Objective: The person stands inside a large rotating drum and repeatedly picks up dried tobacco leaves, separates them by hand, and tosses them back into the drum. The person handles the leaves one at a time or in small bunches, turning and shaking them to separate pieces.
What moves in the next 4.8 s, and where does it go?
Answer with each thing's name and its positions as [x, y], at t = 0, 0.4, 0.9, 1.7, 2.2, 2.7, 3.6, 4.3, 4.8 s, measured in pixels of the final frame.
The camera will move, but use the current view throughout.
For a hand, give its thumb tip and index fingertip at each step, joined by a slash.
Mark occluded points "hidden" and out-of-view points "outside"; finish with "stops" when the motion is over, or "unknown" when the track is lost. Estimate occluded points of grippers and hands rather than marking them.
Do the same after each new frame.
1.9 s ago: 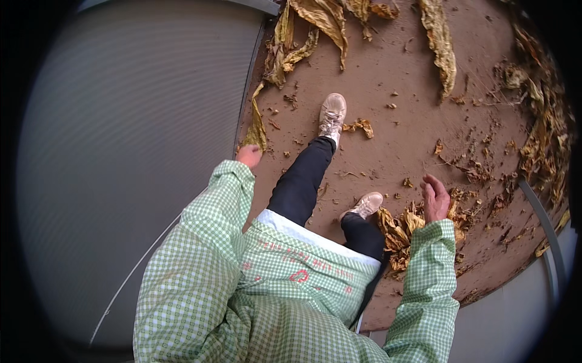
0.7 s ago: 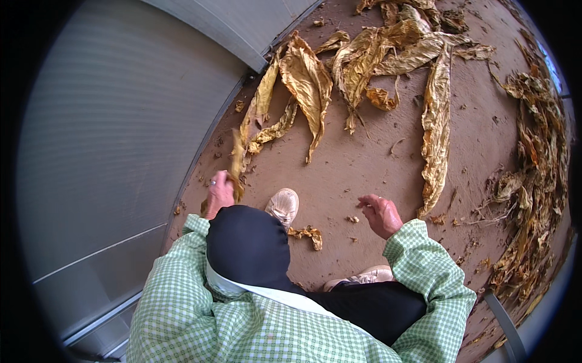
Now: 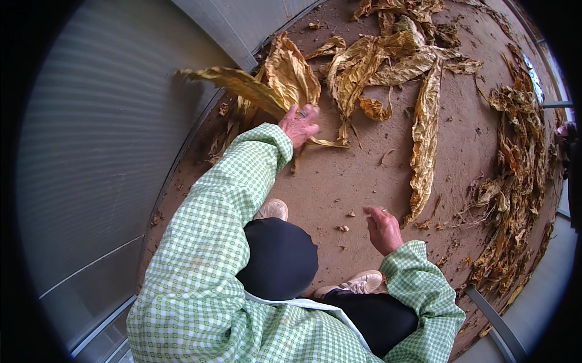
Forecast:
bunch of dried tobacco leaves: [246, 88] [270, 131] [394, 123] [455, 126] [384, 126] [413, 137] [341, 142] [412, 125] [533, 234]
broad golden-orange tobacco leaf: [291, 74] [283, 134] [412, 116] [492, 104] [384, 118] [428, 136] hidden hidden hidden
long folded yellow-brown tobacco leaf: [242, 111] [242, 111] [277, 91] [269, 135] [331, 153] [311, 145] [322, 144] hidden hidden
small twisted yellow tobacco leaf: [276, 156] [276, 156] [276, 156] [276, 156] [276, 156] [276, 156] [285, 156] [257, 125] [326, 137]
left hand: [311, 131]/[312, 129] [367, 178]/[369, 176] [254, 111]/[262, 103] [272, 145]/[279, 141] [328, 139]/[342, 137] [269, 145]/[264, 131] [286, 145]/[290, 142] [249, 129]/[252, 125] [343, 127]/[348, 125]
right hand: [369, 219]/[367, 208] [366, 198]/[372, 181] [419, 183]/[411, 180] [473, 183]/[467, 162] [410, 182]/[409, 171] [414, 208]/[412, 197] [336, 223]/[339, 218] [437, 199]/[424, 204] [519, 258]/[514, 259]

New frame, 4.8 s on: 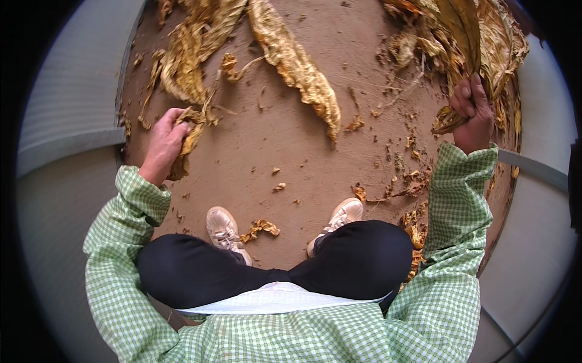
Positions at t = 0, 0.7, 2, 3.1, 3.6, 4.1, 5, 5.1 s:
bunch of dried tobacco leaves: [468, 41] [360, 58] outside [127, 66] [137, 66] [157, 71] [147, 66] [148, 65]
small twisted yellow tobacco leaf: [189, 136] [389, 159] stops
long narrow golden tobacco leaf: [296, 65] [296, 65] [375, 122] [117, 77] [123, 63] [140, 64] hidden hidden
wrinkled golden tobacco leaf: [182, 64] [182, 64] [182, 64] [184, 63] [181, 55] [186, 53] [194, 57] [193, 57]
left hand: [187, 121]/[191, 114] [374, 123]/[367, 127] [170, 0]/[166, 12] [134, 94]/[144, 92] [160, 96]/[163, 98] [185, 108]/[186, 112] [156, 109]/[150, 109] [158, 110]/[153, 109]
right hand: [477, 80]/[470, 85] [343, 131]/[349, 117] [317, 113]/[321, 121] [200, 98]/[199, 90] [161, 111]/[162, 108] [199, 116]/[206, 103] [210, 123]/[218, 117] [213, 121]/[219, 115]

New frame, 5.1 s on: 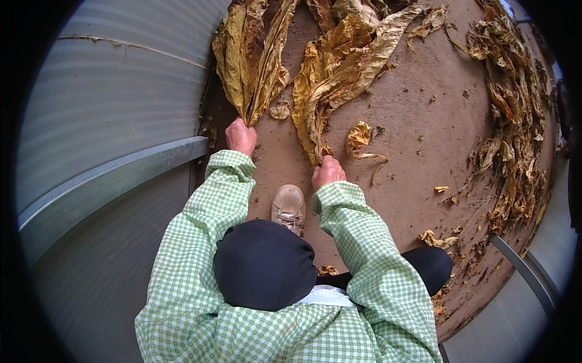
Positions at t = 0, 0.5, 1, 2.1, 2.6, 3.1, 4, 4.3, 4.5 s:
bunch of dried tobacco leaves: [250, 64] [298, 64] [291, 11] outside [469, 69] [490, 69] [508, 81] [519, 68] [508, 44]
wrinkled golden tobacco leaf: [320, 91] [334, 76] hidden hidden hidden hidden hidden hidden hidden
long pale tan tobacco leaf: [376, 53] [376, 53] [376, 53] [367, 28] [497, 79] hidden hidden hidden hidden
slender tan tobacco leaf: hidden [488, 154] [488, 154] [488, 154] [488, 154] [481, 145] [479, 73] [451, 94] [451, 94]
left hand: [252, 126]/[245, 121] [315, 130]/[317, 133] [299, 67]/[305, 73] outside/[334, 4] [458, 125]/[452, 117] [479, 130]/[477, 130] [499, 128]/[491, 131] [513, 105]/[508, 110] [500, 81]/[494, 85]
right hand: [318, 168]/[326, 165] [306, 149]/[305, 146] [343, 122]/[349, 98] [420, 58]/[420, 54] [455, 90]/[451, 88] [476, 165]/[478, 171] [493, 108]/[504, 106] [500, 107]/[497, 108] [495, 122]/[495, 121]

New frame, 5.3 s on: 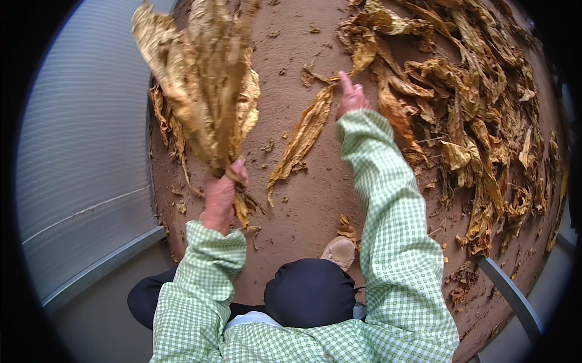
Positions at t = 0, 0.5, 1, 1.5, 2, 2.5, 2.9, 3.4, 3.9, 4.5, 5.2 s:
bunch of dried tobacco leaves: [207, 91] [269, 117] [228, 100] [287, 93] [248, 84] [256, 80] [336, 87] [265, 79] [231, 67] [337, 112] [275, 85]
slender tan tobacco leaf: [303, 136] [318, 128] [284, 96] hidden hidden hidden hidden hidden hidden hidden hidden
curled yellow tobacco leaf: [362, 53] [365, 59] [369, 63] [331, 96] [304, 68] [324, 87] hidden hidden hidden hidden hidden
narrow orange tobacco leaf: [396, 113] [396, 113] [396, 113] [396, 113] [366, 177] [349, 159] [393, 118] [268, 32] hidden hidden hidden
twisted light brown tobacco leaf: hidden [398, 72] [398, 72] [398, 72] [398, 72] [398, 72] [398, 72] [398, 72] [360, 138] [402, 170] hidden
left hand: [239, 160]/[241, 166] [265, 183]/[263, 180] [262, 158]/[266, 159] [309, 156]/[308, 158] [266, 131]/[271, 138] [284, 143]/[288, 136] [328, 177]/[330, 169] [288, 144]/[291, 149] [265, 112]/[271, 117] [334, 202]/[331, 185] [298, 138]/[298, 145]
right hand: [350, 99]/[347, 80] [349, 95]/[355, 93] [366, 108]/[369, 106] [355, 136]/[358, 124] [394, 192]/[391, 182] [359, 172]/[360, 173] [375, 147]/[378, 147] [394, 96]/[406, 79] [405, 181]/[398, 178] [418, 140]/[413, 135] [420, 161]/[418, 156]

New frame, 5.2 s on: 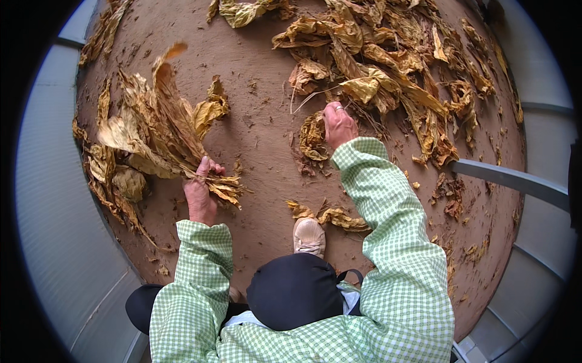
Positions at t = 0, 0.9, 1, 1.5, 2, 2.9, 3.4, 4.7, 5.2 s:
bunch of dried tobacco leaves: [164, 127] [207, 108] [211, 105] [217, 59] [267, 69] [220, 18] [244, 50] [193, 62] [191, 44]
small twisted yellow tobacco leaf: [344, 219] [344, 219] [344, 219] [344, 219] [344, 219] [356, 214] [417, 127] hidden hidden
curved golden tobacco leaf: [414, 89] [414, 89] [414, 89] [414, 89] [453, 133] hidden hidden hidden hidden
folded amber tobacco leaf: hidden hidden hidden hidden hidden hidden hidden [390, 75] [408, 80]
left hand: [204, 158]/[208, 164] [238, 152]/[239, 155] [240, 152]/[242, 155] [247, 130]/[244, 133] [299, 132]/[293, 137] [260, 56]/[263, 50] [272, 83]/[273, 88] [237, 83]/[236, 87] [227, 71]/[225, 77]
right hand: [331, 115]/[328, 111] [430, 251]/[432, 252] [426, 246]/[427, 246] [411, 134]/[408, 135] [411, 172]/[409, 168] [359, 224]/[363, 214] [435, 136]/[434, 136] [343, 101]/[355, 99] [366, 86]/[362, 76]

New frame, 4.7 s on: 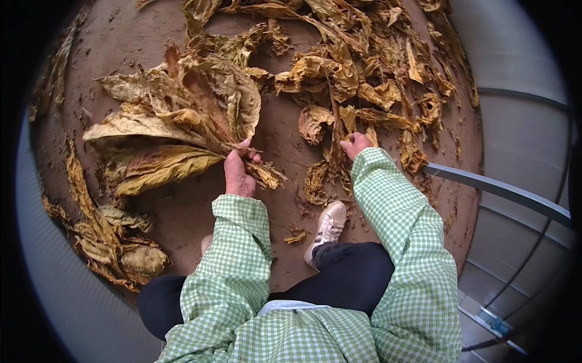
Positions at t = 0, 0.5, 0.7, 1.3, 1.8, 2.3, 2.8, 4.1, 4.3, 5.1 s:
bunch of dried tobacco leaves: [186, 118] [191, 104] [199, 106] [196, 110] [200, 86] [251, 72] [232, 100] [228, 85] [199, 107] [256, 92]
thin brown tobacco leaf: [336, 145] [336, 145] [336, 145] [336, 145] [322, 110] [312, 75] hidden hidden hidden hidden
folded amber tobacco leaf: [384, 118] [399, 123] [402, 124] [391, 123] [391, 123] [391, 123] [389, 123] [304, 80] [277, 85] hidden
small crumpled yellow tobacco leaf: hidden hidden hidden [406, 155] [406, 155] [406, 155] [406, 155] [406, 155] [380, 158] [388, 142]
left hand: [246, 140]/[246, 146] [240, 134]/[239, 141] [242, 140]/[241, 147] [250, 136]/[248, 139] [253, 125]/[259, 129] [285, 144]/[283, 145] [268, 141]/[270, 144] [264, 131]/[269, 129] [249, 141]/[248, 138] [295, 150]/[289, 145]
right hand: [344, 144]/[351, 138] [359, 123]/[353, 111] [357, 116]/[355, 105] [395, 180]/[388, 170] [339, 122]/[334, 114] [319, 107]/[312, 99] [370, 129]/[369, 122] [386, 124]/[388, 121] [367, 159]/[373, 150] [344, 118]/[343, 118]

